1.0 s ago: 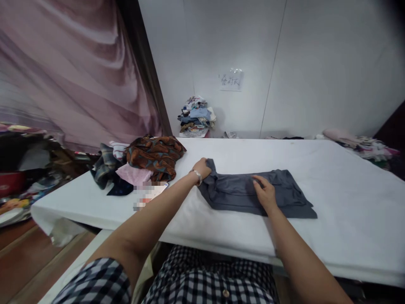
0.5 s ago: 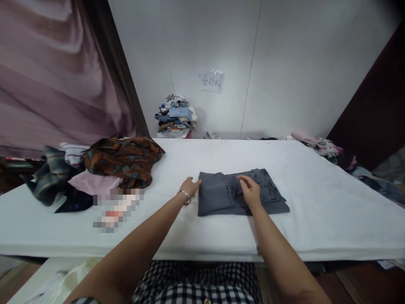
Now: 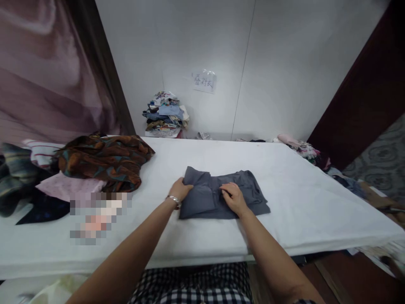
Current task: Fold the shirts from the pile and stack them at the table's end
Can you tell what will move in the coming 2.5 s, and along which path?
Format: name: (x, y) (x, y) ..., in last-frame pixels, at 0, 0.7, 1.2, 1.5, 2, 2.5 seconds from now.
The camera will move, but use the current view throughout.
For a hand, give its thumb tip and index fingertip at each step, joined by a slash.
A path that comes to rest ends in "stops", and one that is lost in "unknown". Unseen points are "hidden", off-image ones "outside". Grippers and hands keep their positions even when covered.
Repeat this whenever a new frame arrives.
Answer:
left hand: (191, 186)/(188, 183) (211, 175)/(210, 171) (214, 198)/(210, 188) (214, 200)/(212, 189) (222, 213)/(218, 192) (220, 211)/(218, 193)
right hand: (223, 192)/(218, 190) (232, 183)/(229, 178) (241, 191)/(239, 180) (246, 192)/(246, 184) (244, 202)/(248, 184) (243, 191)/(252, 183)

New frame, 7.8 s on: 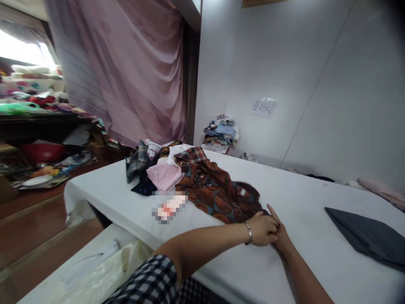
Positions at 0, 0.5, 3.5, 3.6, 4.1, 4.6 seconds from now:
brown and blue patterned shirt: (218, 193) (226, 196) hidden (255, 214) (254, 213) (258, 208)
left hand: (276, 236)/(276, 237) (241, 222)/(242, 209) unknown
right hand: (264, 223)/(264, 207) (275, 217)/(272, 212) unknown

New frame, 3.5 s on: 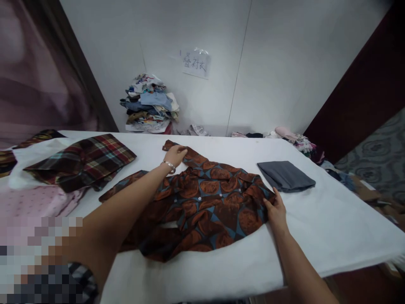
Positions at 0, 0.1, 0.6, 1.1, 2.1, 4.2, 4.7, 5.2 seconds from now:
brown and blue patterned shirt: hidden (199, 204) (197, 205) (194, 208) (197, 215) (192, 195) (190, 201) (187, 204)

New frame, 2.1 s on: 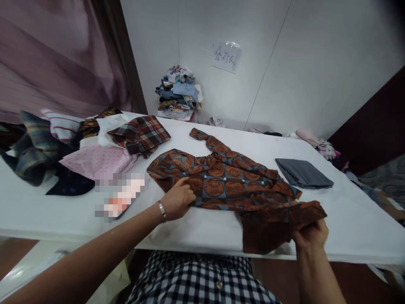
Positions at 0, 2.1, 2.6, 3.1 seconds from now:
brown and blue patterned shirt: (225, 184) (212, 175) stops
right hand: (310, 207)/(300, 204) (304, 196)/(302, 193) (283, 197)/(278, 197) (275, 201)/(270, 200)

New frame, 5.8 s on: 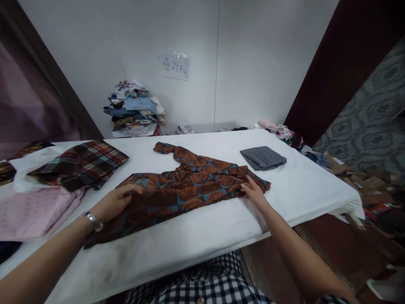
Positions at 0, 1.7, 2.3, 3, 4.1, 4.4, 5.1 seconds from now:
brown and blue patterned shirt: (184, 187) (189, 197) (188, 198) (188, 197) (183, 197) (186, 195) (182, 196)
left hand: (133, 196)/(143, 193) (148, 228)/(153, 215) (171, 192)/(168, 190) (144, 159)/(144, 165) (140, 178)/(136, 180) (150, 169)/(146, 170) (155, 173)/(154, 168)
right hand: (242, 184)/(245, 174) (247, 200)/(235, 196) (185, 166)/(191, 165) (209, 151)/(211, 150) (210, 158)/(213, 161) (211, 157)/(213, 160) unknown

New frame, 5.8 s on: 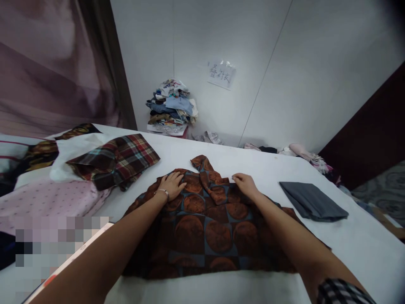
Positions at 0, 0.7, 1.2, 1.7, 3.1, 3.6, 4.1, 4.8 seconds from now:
brown and blue patterned shirt: (208, 225) (208, 221) (210, 220) (208, 221) (226, 213) (217, 218) (215, 227) (217, 220)
left hand: (185, 183)/(184, 176) (185, 183)/(184, 175) (184, 181)/(181, 174) (184, 181)/(179, 174) (215, 136)/(214, 134) (242, 134)/(246, 126) (256, 211)/(267, 207) (189, 177)/(193, 174)
right hand: (231, 180)/(228, 183) (249, 155)/(250, 155) (267, 187)/(267, 188) (246, 192)/(242, 185) (249, 189)/(249, 182) (250, 189)/(249, 186) unknown

